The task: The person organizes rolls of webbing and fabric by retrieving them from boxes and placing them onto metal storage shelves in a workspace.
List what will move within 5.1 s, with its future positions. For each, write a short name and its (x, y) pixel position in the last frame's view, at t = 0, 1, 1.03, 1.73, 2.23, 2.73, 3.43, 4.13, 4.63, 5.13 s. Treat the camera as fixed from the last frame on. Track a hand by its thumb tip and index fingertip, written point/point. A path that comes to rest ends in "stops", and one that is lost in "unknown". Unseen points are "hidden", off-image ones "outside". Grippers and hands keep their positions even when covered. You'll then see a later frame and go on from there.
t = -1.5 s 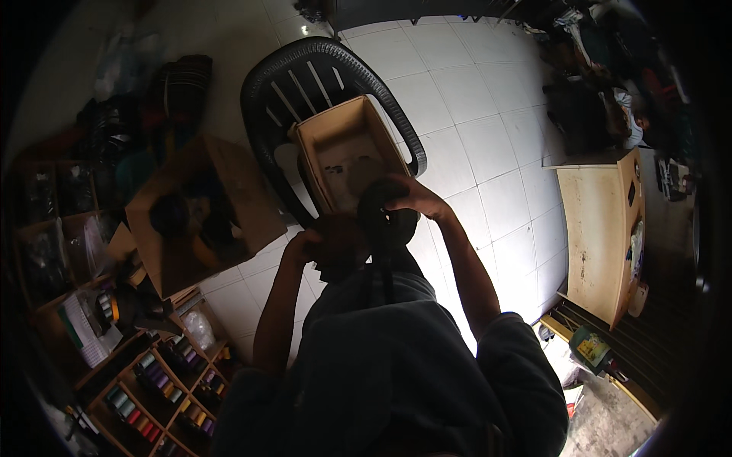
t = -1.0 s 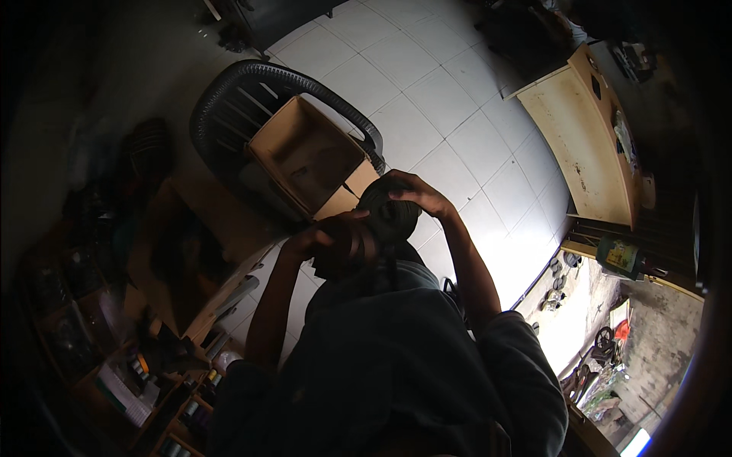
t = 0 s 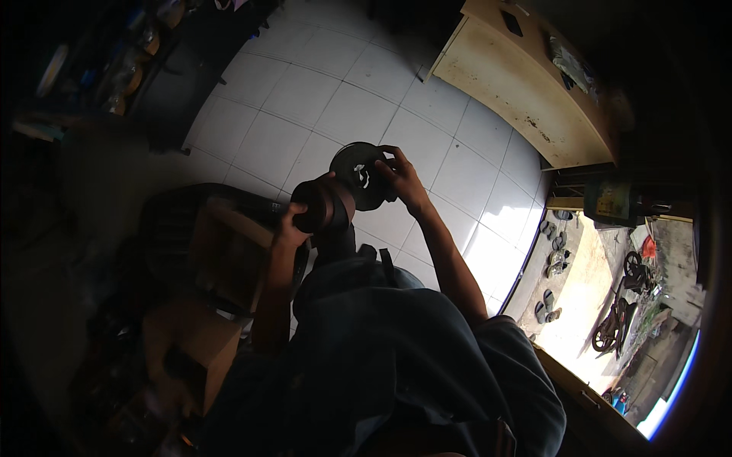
olive green webbing roll: (360, 175) outside outside outside outside hidden hidden hidden hidden hidden
brown webbing roll: (316, 205) (290, 27) (288, 25) outside outside outside outside outside outside outside
black webbing roll: (341, 211) (305, 32) (305, 30) outside outside outside outside outside outside outside
left hand: (302, 207)/(328, 177) (281, 23)/(289, 24) (280, 21)/(288, 22) outside outside outside outside outside outside outside
right hand: (378, 163)/(378, 151) outside outside outside outside unknown

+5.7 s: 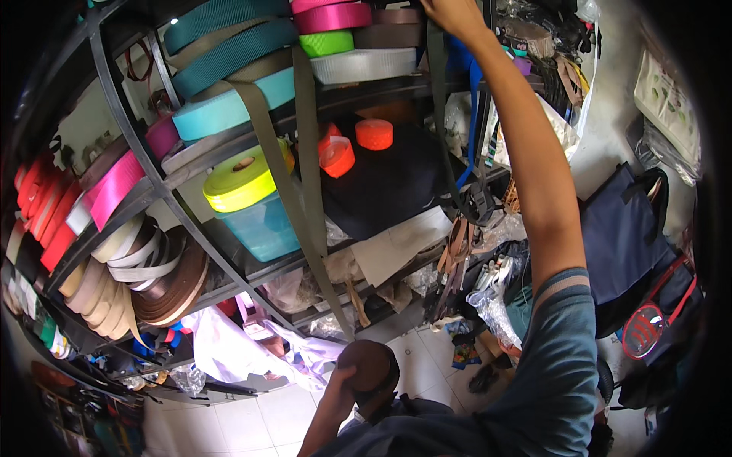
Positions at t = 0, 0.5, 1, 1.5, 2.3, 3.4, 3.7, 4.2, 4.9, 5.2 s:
brown webbing roll: (365, 366) (363, 364) (369, 362) (373, 364) (369, 373) (360, 356) (360, 339) (382, 330) (398, 310) (442, 245)
black webbing roll: (381, 384) (379, 382) (383, 382) (387, 384) (384, 393) (370, 380) (367, 368) (374, 355) (386, 345) (374, 345)
left hand: (353, 367)/(361, 354) (351, 367)/(359, 353) (356, 363)/(362, 350) (361, 366)/(364, 350) (359, 377)/(361, 359) (345, 360)/(348, 341) (347, 340)/(351, 323) (343, 327)/(370, 319) (363, 339)/(373, 316) (357, 347)/(361, 321)
right hand: outside outside outside (412, 4)/outside (385, 8)/outside (436, 98)/(438, 56) (391, 345)/(380, 293) (381, 362)/(386, 305) (396, 339)/(404, 283) (446, 274)/(446, 223)

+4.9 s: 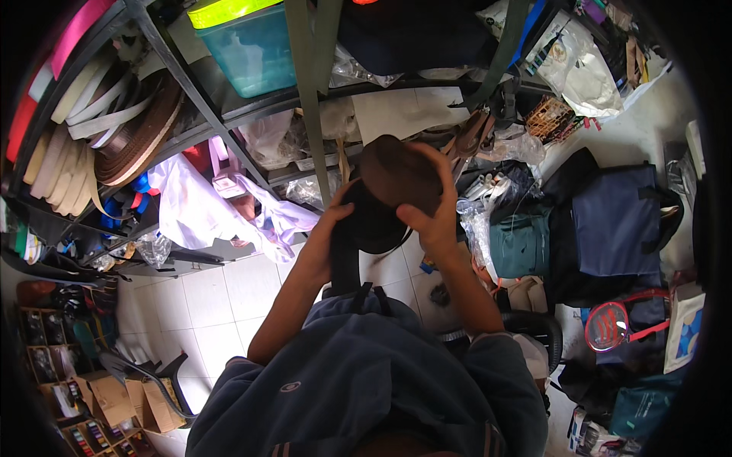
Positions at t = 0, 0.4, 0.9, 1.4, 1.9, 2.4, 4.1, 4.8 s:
brown webbing roll: (400, 175) (475, 111) hidden hidden hidden hidden hidden hidden
black webbing roll: (372, 219) (357, 216) (350, 222) (341, 239) (340, 232) (394, 182) hidden hidden
left hand: (347, 204)/(362, 182) (337, 214)/(347, 186) (328, 218)/(340, 190) (318, 235)/(332, 205) (317, 225)/(329, 193) (378, 186)/(384, 137) unknown
right hand: (391, 210)/(414, 145) (478, 142)/(486, 89) unknown

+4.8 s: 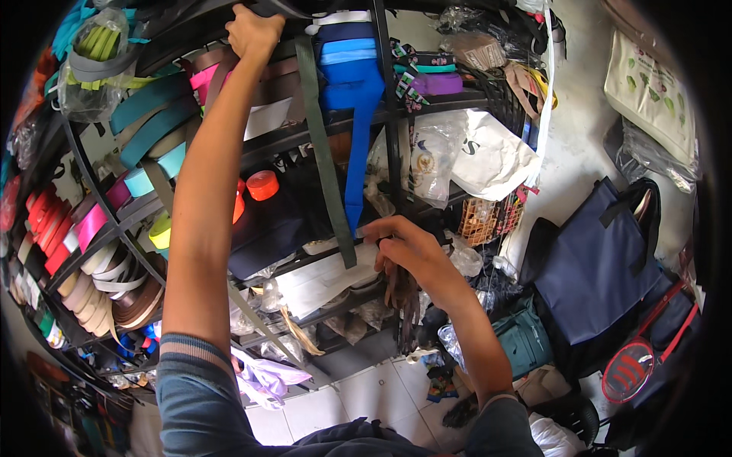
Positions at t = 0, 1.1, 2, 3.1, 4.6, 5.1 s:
black webbing roll: (270, 7) (295, 10) (285, 10) hidden hidden hidden
left hand: (287, 11)/(239, 14) outside (328, 5)/(321, 4) (269, 455)/(236, 431) unknown
right hand: (381, 245)/(369, 232) (399, 330)/(385, 323) (399, 354)/(384, 350) (247, 394)/(249, 396) unknown

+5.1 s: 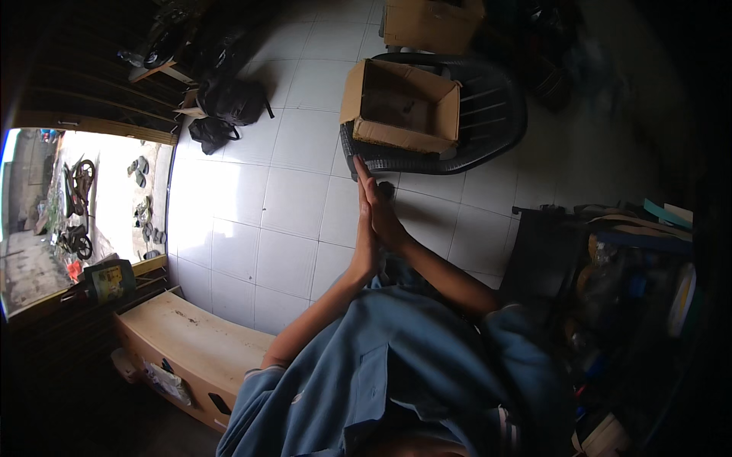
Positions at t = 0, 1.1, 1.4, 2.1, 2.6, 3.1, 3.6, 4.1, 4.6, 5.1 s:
large beige webbing roll: hidden (379, 123) (373, 123) (393, 114) (402, 122) (344, 276) (348, 359) (397, 427) outside outside
left hand: (359, 201)/(363, 179) (379, 125)/(384, 117) (382, 124)/(387, 117) (391, 114)/(398, 106) (402, 101)/(413, 95) (353, 252)/(379, 256) (351, 349)/(374, 352) (420, 428)/(421, 426) outside outside
right hand: (371, 183)/(362, 159) (414, 117)/(407, 118) (404, 128)/(396, 131) (402, 140)/(398, 136) (397, 170)/(401, 163) (329, 294)/(352, 298) (332, 367)/(347, 375) (369, 435)/(379, 428) outside outside

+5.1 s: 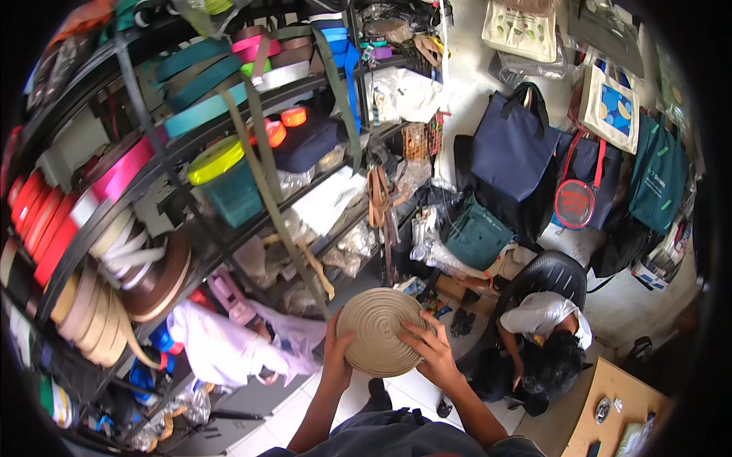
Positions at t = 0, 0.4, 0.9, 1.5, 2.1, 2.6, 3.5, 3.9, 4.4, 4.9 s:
large beige webbing roll: (382, 331) (410, 209) (401, 32) (361, 21) (370, 28) hidden hidden hidden hidden hidden
left hand: (352, 334)/(346, 309) (358, 238)/(355, 217) (369, 207)/(368, 205) (377, 207)/(376, 209) (380, 212)/(380, 211) (347, 253)/(353, 254) outside outside unknown
right hand: (411, 355)/(402, 336) (438, 229)/(432, 207) (424, 44)/(423, 30) (370, 25)/(369, 13) (387, 28)/(374, 23) (431, 74)/(423, 64) outside outside unknown

